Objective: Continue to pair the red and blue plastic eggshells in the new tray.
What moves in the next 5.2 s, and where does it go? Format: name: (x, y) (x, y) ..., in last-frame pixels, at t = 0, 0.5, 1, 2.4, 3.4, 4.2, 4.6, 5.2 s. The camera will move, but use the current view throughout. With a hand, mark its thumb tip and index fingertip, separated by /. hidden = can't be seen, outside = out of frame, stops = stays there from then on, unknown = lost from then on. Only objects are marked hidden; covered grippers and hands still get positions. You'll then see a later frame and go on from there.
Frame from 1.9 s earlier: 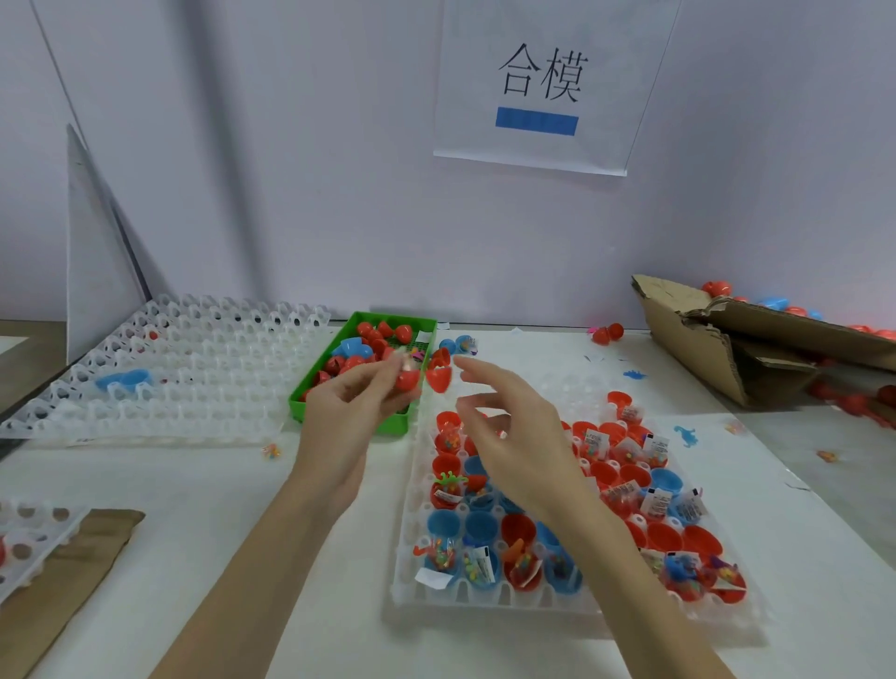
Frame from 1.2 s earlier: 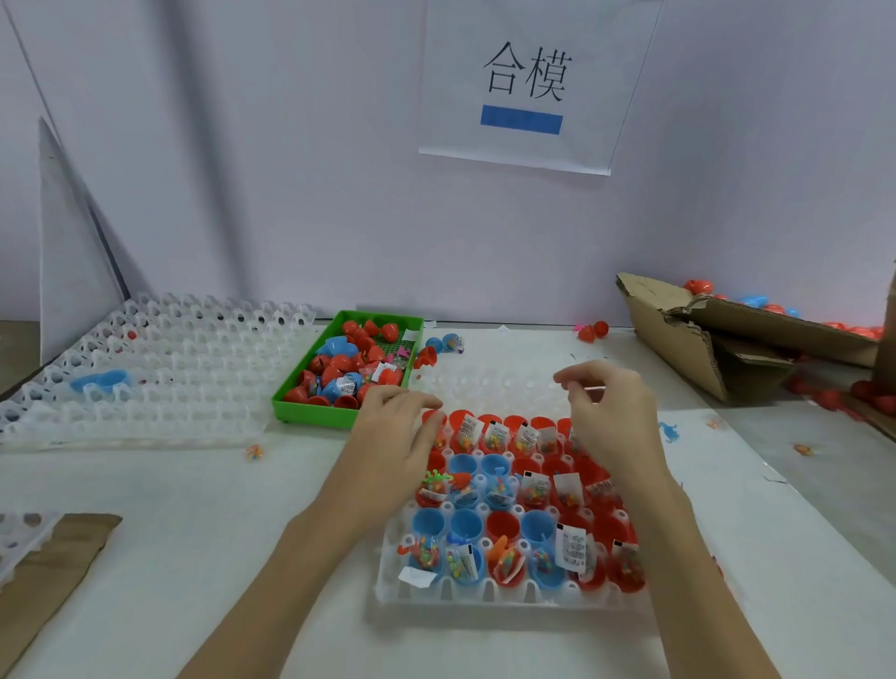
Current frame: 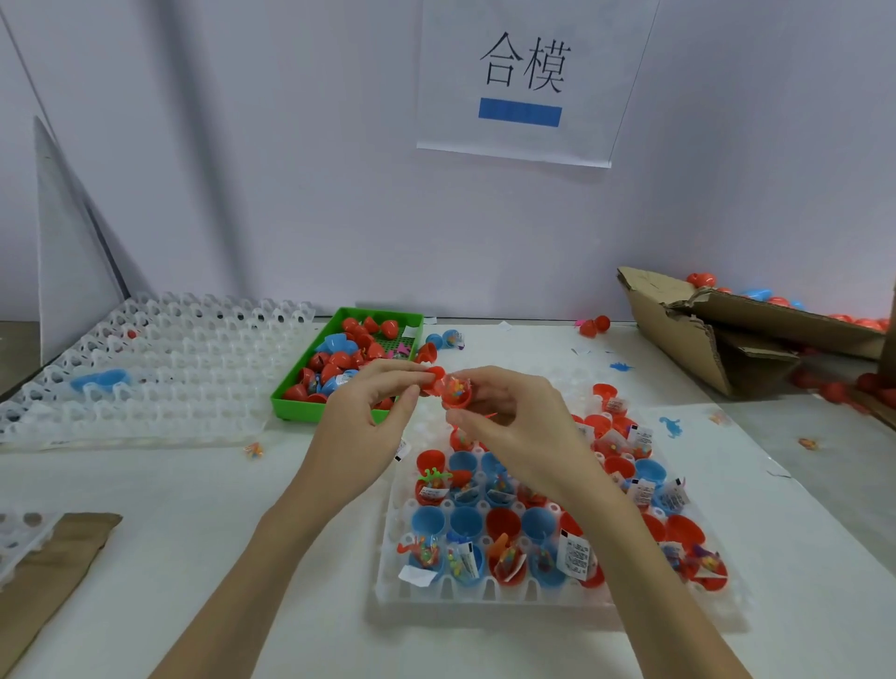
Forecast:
red plastic egg with toy: (449, 388) (454, 364) (452, 384) (447, 391) (432, 382) (432, 377) (436, 377) (447, 378)
small white paper slip: (402, 451) (397, 454) (419, 356) (453, 388) (443, 384) (439, 374) (443, 376) hidden
left hand: (407, 385)/(430, 370) (410, 433)/(384, 442) (416, 364)/(419, 357) (450, 394)/(442, 383) (431, 375)/(394, 344) (432, 378)/(429, 347) (425, 380)/(435, 344) (446, 393)/(449, 359)
right hand: (447, 411)/(442, 376) (456, 392)/(458, 359) (453, 409)/(452, 384) (440, 409)/(437, 385) (427, 405)/(432, 372) (431, 397)/(435, 358) (438, 394)/(437, 359) (459, 370)/(460, 361)

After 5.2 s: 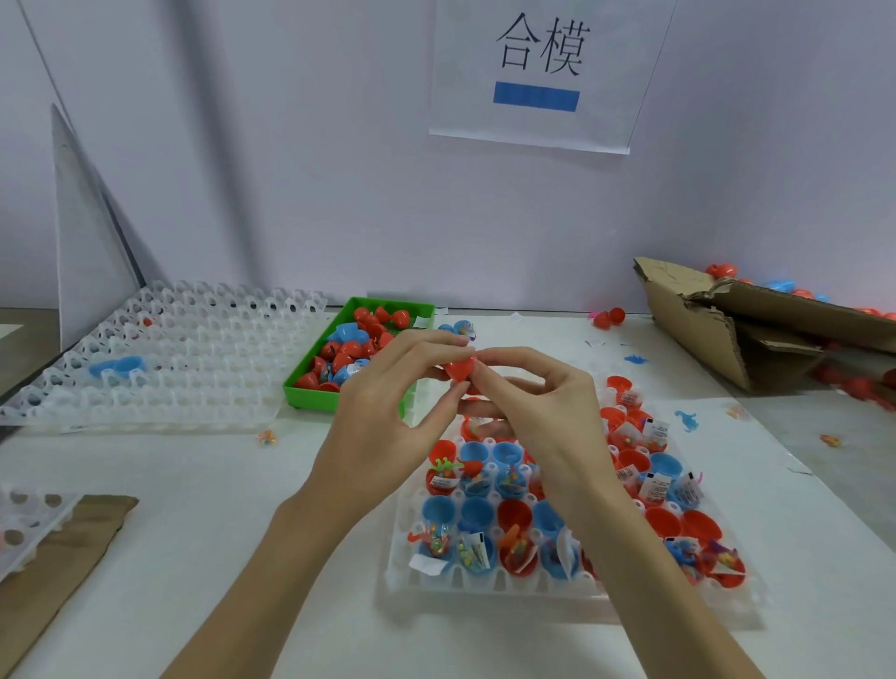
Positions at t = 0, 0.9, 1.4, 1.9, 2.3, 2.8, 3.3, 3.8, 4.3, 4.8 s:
red plastic egg with toy: (459, 367) (445, 368) (455, 362) (452, 361) (452, 361) (447, 365) (454, 379) (820, 255) hidden hidden
left hand: (458, 382)/(461, 348) (461, 385)/(446, 342) (451, 375)/(465, 333) (465, 380)/(464, 336) (466, 373)/(461, 333) (462, 372)/(444, 342) (440, 363)/(430, 304) (411, 341)/(423, 349) (440, 397)/(448, 398) (462, 410)/(478, 398)
right hand: (472, 359)/(473, 350) (472, 351)/(456, 349) (475, 350)/(448, 355) (463, 355)/(420, 362) (466, 352)/(422, 362) (461, 355)/(416, 374) (457, 374)/(428, 388) (577, 306)/(550, 297) (574, 371)/(553, 369) (532, 400)/(488, 380)

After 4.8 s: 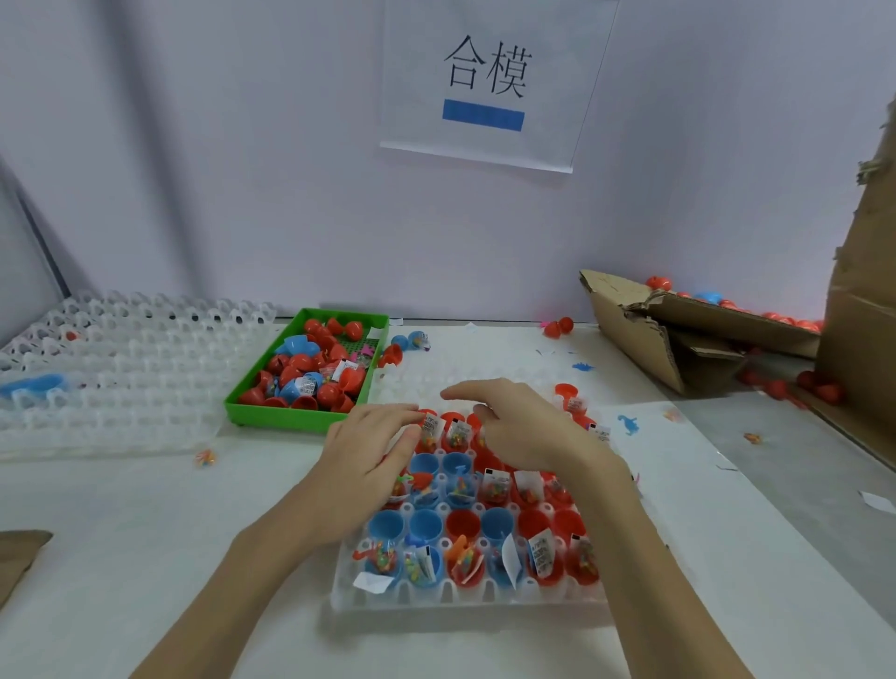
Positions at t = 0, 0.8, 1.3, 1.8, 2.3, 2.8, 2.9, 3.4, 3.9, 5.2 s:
red plastic egg with toy: (428, 430) (429, 414) (426, 393) (416, 388) (415, 385) (405, 385) (405, 383) (405, 379) (410, 379) (406, 391)
left hand: (411, 422)/(429, 410) (434, 433)/(433, 401) (422, 418)/(424, 389) (407, 396)/(411, 381) (413, 396)/(418, 357) (405, 384)/(393, 367) (402, 386)/(397, 373) (406, 392)/(397, 355) (410, 396)/(401, 357) (423, 413)/(419, 368)
right hand: (481, 410)/(439, 391) (467, 391)/(434, 386) (446, 370)/(431, 360) (430, 378)/(422, 364) (439, 370)/(432, 360) (419, 378)/(415, 358) (415, 379)/(414, 357) (421, 373)/(418, 351) (425, 371)/(421, 349) (407, 379)/(364, 396)

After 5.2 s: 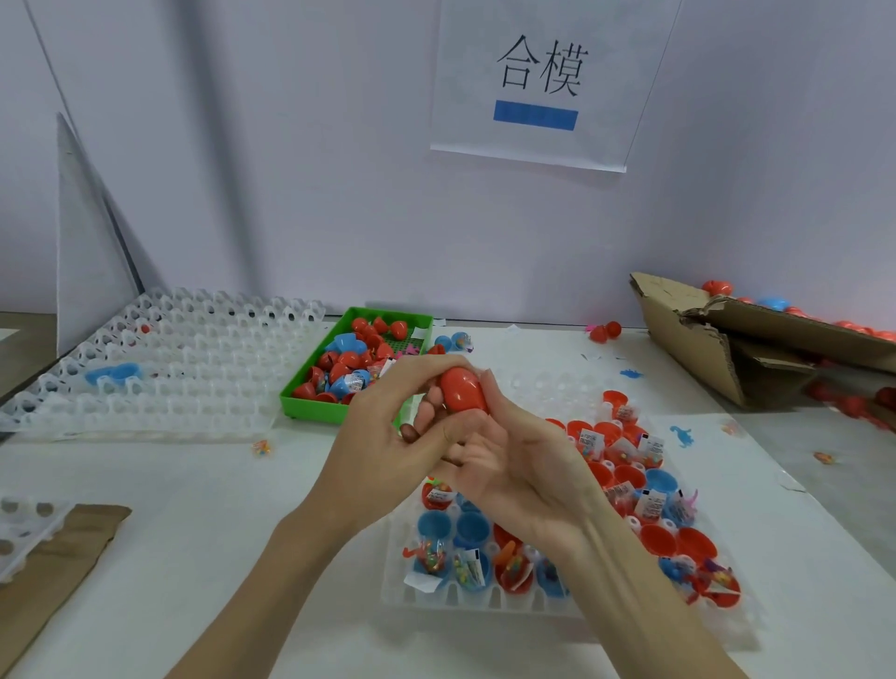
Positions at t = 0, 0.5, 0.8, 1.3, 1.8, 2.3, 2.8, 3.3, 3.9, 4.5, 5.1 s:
red plastic egg with toy: (462, 392) (466, 397) (463, 390) (468, 413) (818, 285) hidden hidden hidden hidden hidden hidden
red plastic egg with toy: (587, 440) (587, 440) (587, 440) (587, 440) (587, 440) (587, 440) (587, 440) (586, 440) (544, 414) (490, 395) (470, 404)
left hand: (476, 414)/(472, 370) (482, 411)/(466, 374) (478, 407)/(477, 365) (492, 448)/(473, 362) (455, 400)/(458, 385) (436, 434)/(466, 436) (456, 428)/(480, 428) (458, 428)/(478, 435) (532, 469)/(522, 391) (489, 425)/(483, 401) (470, 424)/(465, 405)
right hand: (463, 380)/(417, 395) (474, 384)/(426, 393) (466, 380)/(421, 383) (471, 401)/(450, 412) (594, 341)/(568, 325) (580, 355)/(559, 341) (623, 368)/(604, 365) (579, 415)/(576, 411) (552, 385)/(549, 388) (513, 362)/(502, 361) (477, 393)/(462, 379)

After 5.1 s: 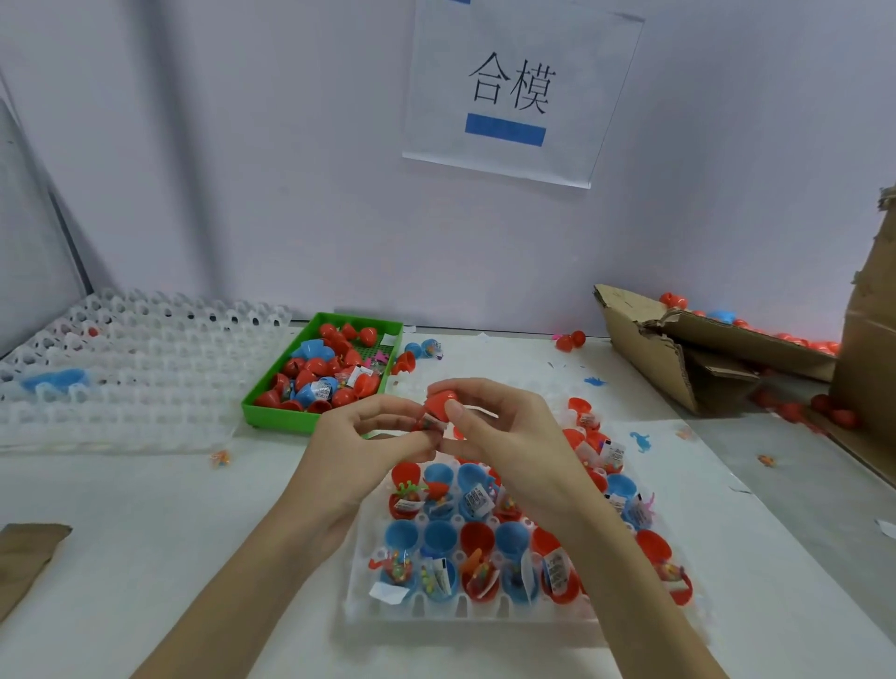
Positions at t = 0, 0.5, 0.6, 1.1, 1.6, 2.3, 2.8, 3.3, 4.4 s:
red plastic egg with toy: (438, 413) (442, 420) (438, 420) (435, 413) (440, 396) (436, 393) stops
left hand: (438, 433)/(434, 413) (436, 419)/(443, 419) (430, 418)/(437, 421) (430, 408)/(409, 390) (443, 413)/(428, 375) (431, 410)/(423, 365) (419, 393)/(444, 351) (438, 408)/(440, 358) (414, 393)/(432, 358)
right hand: (446, 402)/(431, 388) (448, 400)/(439, 392) (449, 400)/(438, 391) (433, 404)/(427, 385) (449, 391)/(436, 374) (443, 395)/(444, 370) (434, 391)/(398, 385) (440, 388)/(395, 392) (447, 379)/(397, 388)

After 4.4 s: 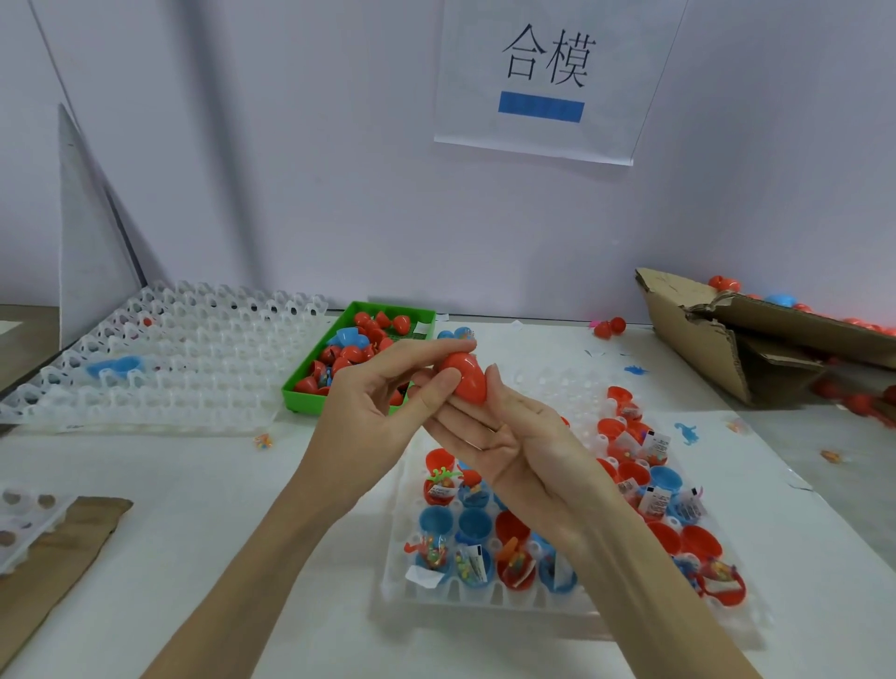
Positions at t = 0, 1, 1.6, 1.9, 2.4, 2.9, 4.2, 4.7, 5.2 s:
left hand: (448, 379)/(466, 344) (464, 380)/(479, 347) (473, 387)/(477, 346) (472, 392)/(481, 359) (452, 373)/(470, 346) (456, 387)/(476, 358) (486, 410)/(484, 359) (477, 400)/(482, 359) (441, 370)/(470, 339)
right hand: (482, 365)/(430, 374) (495, 359)/(440, 372) (475, 379)/(424, 378) (481, 379)/(438, 383) (483, 369)/(440, 377) (489, 366)/(458, 376) (494, 357)/(444, 385) (483, 365)/(434, 384) (449, 399)/(465, 355)

